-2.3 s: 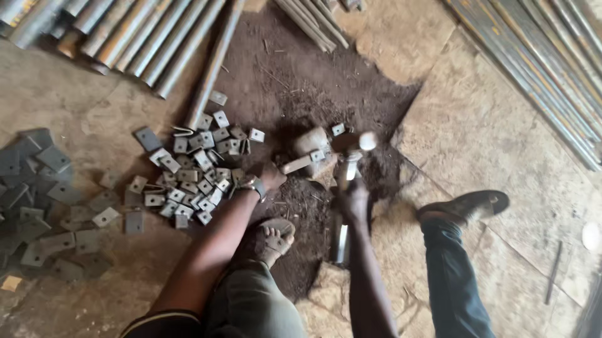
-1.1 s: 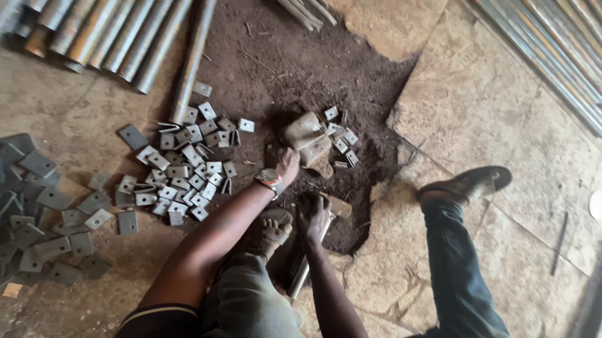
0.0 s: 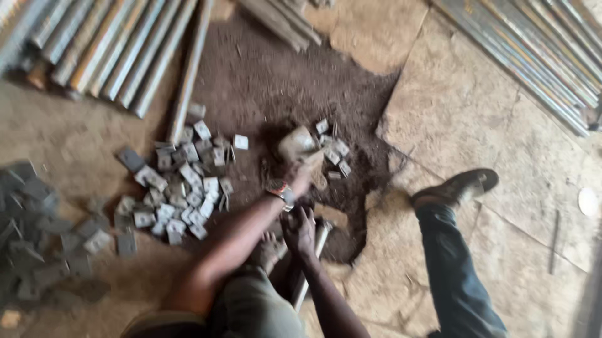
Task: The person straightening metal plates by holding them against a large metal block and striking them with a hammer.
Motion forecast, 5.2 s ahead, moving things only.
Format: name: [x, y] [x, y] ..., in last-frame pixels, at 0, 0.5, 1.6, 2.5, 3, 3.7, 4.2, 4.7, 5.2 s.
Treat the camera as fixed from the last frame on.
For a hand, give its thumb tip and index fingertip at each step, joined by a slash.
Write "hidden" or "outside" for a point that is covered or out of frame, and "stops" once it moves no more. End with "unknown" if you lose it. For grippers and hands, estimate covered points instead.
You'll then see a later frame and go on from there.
steel-handled hammer: [319, 244] [319, 244] [319, 244] [318, 238] [488, 179] [363, 154] [354, 155] [309, 247] [306, 240]
flat metal bar: [315, 157] [344, 157] [275, 168] [279, 162] [280, 162] [279, 162] [280, 162] [296, 157] [271, 123]
left hand: [311, 165]/[311, 157] [314, 172]/[314, 166] [261, 174]/[253, 185] [267, 166]/[263, 177] [270, 161]/[258, 175] [270, 167]/[262, 176] [268, 170]/[261, 176] [286, 167]/[280, 165] [257, 148]/[253, 147]
right hand: [285, 219]/[293, 206] [287, 220]/[295, 205] [300, 154]/[296, 149] [312, 234]/[304, 236] [427, 162]/[450, 152] [345, 156]/[345, 155] [335, 154]/[336, 152] [302, 231]/[327, 223] [253, 194]/[265, 183]

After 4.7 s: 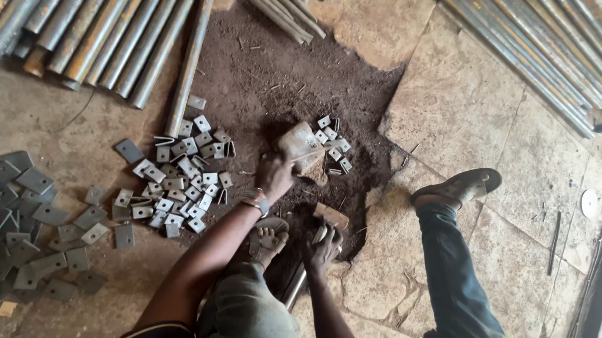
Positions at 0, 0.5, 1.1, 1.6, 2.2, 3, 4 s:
steel-handled hammer: [315, 248] [313, 241] [313, 241] [313, 241] [313, 241] [351, 211] [331, 174]
flat metal bar: [303, 157] [279, 123] [256, 135] [277, 163] [282, 154] stops
left hand: [292, 166]/[286, 164] [264, 147]/[260, 147] [241, 158]/[237, 164] [261, 171]/[255, 181] [275, 154]/[260, 170] [273, 158]/[264, 169] [272, 159]/[261, 167]
right hand: [307, 231]/[332, 223] [259, 193]/[271, 182] [303, 147]/[303, 143] [310, 145]/[303, 136] [311, 141]/[306, 132] [346, 218]/[352, 202] [348, 160]/[344, 154]

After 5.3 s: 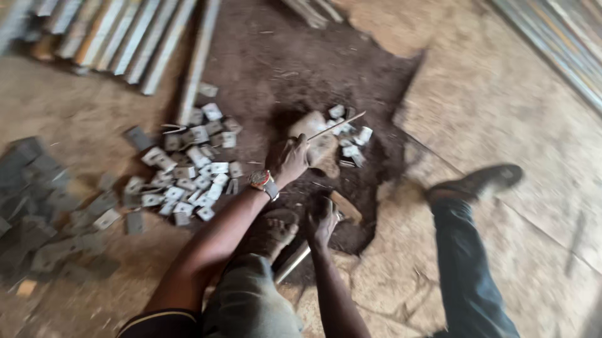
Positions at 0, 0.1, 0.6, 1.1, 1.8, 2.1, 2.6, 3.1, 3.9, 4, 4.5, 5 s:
steel-handled hammer: [320, 235] [320, 229] [320, 229] [320, 229] [320, 229] [320, 229] [335, 225] [471, 162] [336, 167] [360, 159] [339, 190] [333, 240]
flat metal bar: [329, 130] [308, 120] [222, 92] [281, 147] [291, 144] [295, 143] [295, 144] [295, 145] [293, 148] [293, 148] [292, 147] [313, 137]
folded metal plate with hole: hidden hidden [240, 137] [329, 143] [318, 138] [317, 138] [317, 138] [317, 138] [312, 140] [315, 139] [314, 138] hidden
left hand: [308, 147]/[302, 146] [288, 140]/[283, 142] [216, 126]/[210, 135] [265, 162]/[260, 168] [286, 142]/[267, 155] [283, 140]/[272, 150] [285, 141]/[273, 151] [281, 150]/[272, 153] [284, 145]/[274, 152] [283, 145]/[269, 150] [276, 151]/[271, 150] [307, 143]/[304, 136]
right hand: [308, 203]/[318, 194] [286, 189]/[293, 181] [239, 141]/[244, 138] [323, 136]/[322, 136] [310, 135]/[307, 129] [343, 169]/[354, 157] [328, 217]/[329, 213] [400, 140]/[423, 130] [327, 168]/[342, 150] [342, 162]/[358, 145] [324, 194]/[342, 183] [309, 208]/[324, 197]

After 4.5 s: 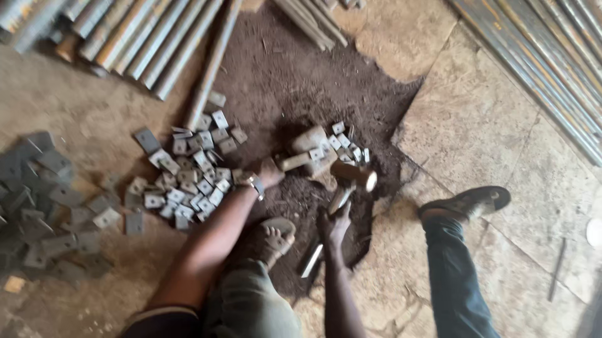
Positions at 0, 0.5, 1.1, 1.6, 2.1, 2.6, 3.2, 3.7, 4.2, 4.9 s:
steel-handled hammer: [337, 205] [329, 253] [326, 247] [326, 247] [326, 247] [326, 247] [326, 247] [339, 238] [416, 175] [331, 177]
flat metal bar: [294, 161] [316, 153] [232, 92] [249, 103] [252, 117] [286, 155] [294, 155] [298, 156] stops
left hand: [279, 164]/[274, 163] [311, 158]/[308, 152] [227, 124]/[223, 127] [239, 129]/[233, 130] [239, 141]/[234, 148] [274, 162]/[268, 170] [287, 153]/[274, 167] [287, 162]/[281, 167] [287, 163]/[277, 166] [285, 165]/[276, 174]
right hand: [323, 208]/[341, 199] [308, 221]/[323, 211] [242, 127]/[246, 127] [228, 129]/[236, 127] [314, 142]/[314, 131] [323, 146]/[325, 135] [344, 172]/[341, 170] [330, 226]/[335, 224] [382, 151]/[403, 147] [328, 176]/[340, 163]

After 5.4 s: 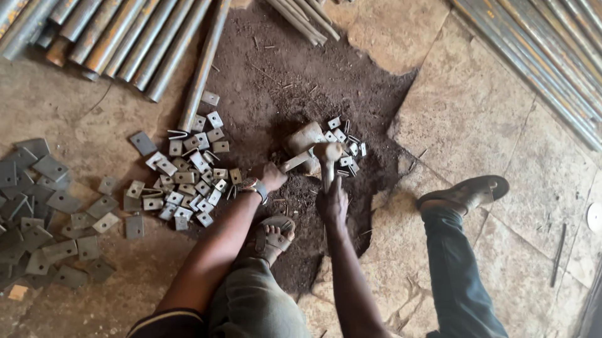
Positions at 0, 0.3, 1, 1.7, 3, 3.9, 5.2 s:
steel-handled hammer: [328, 183] [320, 235] [327, 231] [327, 231] [334, 227] [418, 144] [330, 234]
flat metal bar: [295, 161] [310, 150] [215, 89] [281, 162] [295, 158] [296, 156] [322, 146]
folded metal plate with hole: [315, 151] [329, 140] hidden hidden hidden hidden hidden
folded metal plate with hole: hidden hidden hidden [316, 153] [316, 149] [316, 145] [352, 141]
left hand: [285, 165]/[276, 179] [299, 162]/[294, 162] [209, 126]/[206, 128] [266, 170]/[260, 177] [284, 160]/[271, 171] [286, 158]/[278, 168] [304, 154]/[296, 154]
right hand: [320, 188]/[335, 176] [317, 223]/[337, 218] [221, 146]/[228, 143] [307, 149]/[314, 136] [326, 224]/[325, 220] [396, 151]/[407, 142] [327, 221]/[352, 216]

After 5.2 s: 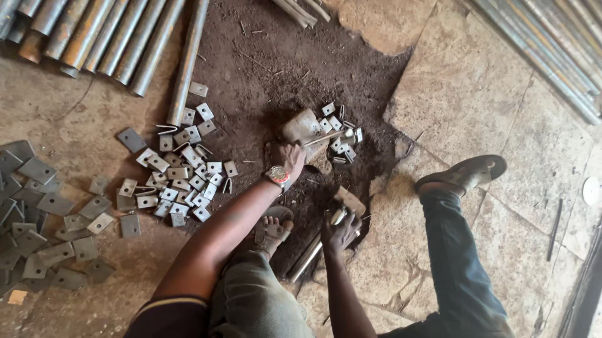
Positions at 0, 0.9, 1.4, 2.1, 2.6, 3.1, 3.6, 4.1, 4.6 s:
steel-handled hammer: [329, 228] [327, 226] [327, 226] [327, 226] [362, 191] [325, 164] [354, 155] [338, 162] [324, 226]
flat metal bar: [318, 140] [245, 117] [278, 153] [288, 148] [288, 148] [289, 149] [291, 148] [292, 147] [331, 134]
folded metal plate with hole: hidden [295, 147] [309, 138] [309, 139] [310, 138] [308, 138] [311, 136] [312, 136] hidden
left hand: [300, 148]/[292, 149] [230, 142]/[224, 152] [262, 163]/[255, 173] [274, 156]/[267, 163] [274, 157]/[267, 163] [278, 156]/[270, 165] [276, 159]/[268, 168] [281, 153]/[273, 160] [309, 147]/[301, 148]
right hand: [326, 215]/[350, 209] [297, 145]/[298, 134] [303, 134]/[304, 128] [321, 214]/[347, 218] [347, 202]/[355, 190] [320, 160]/[328, 152] [333, 149]/[349, 139] [327, 158]/[343, 148] [324, 211]/[349, 203]

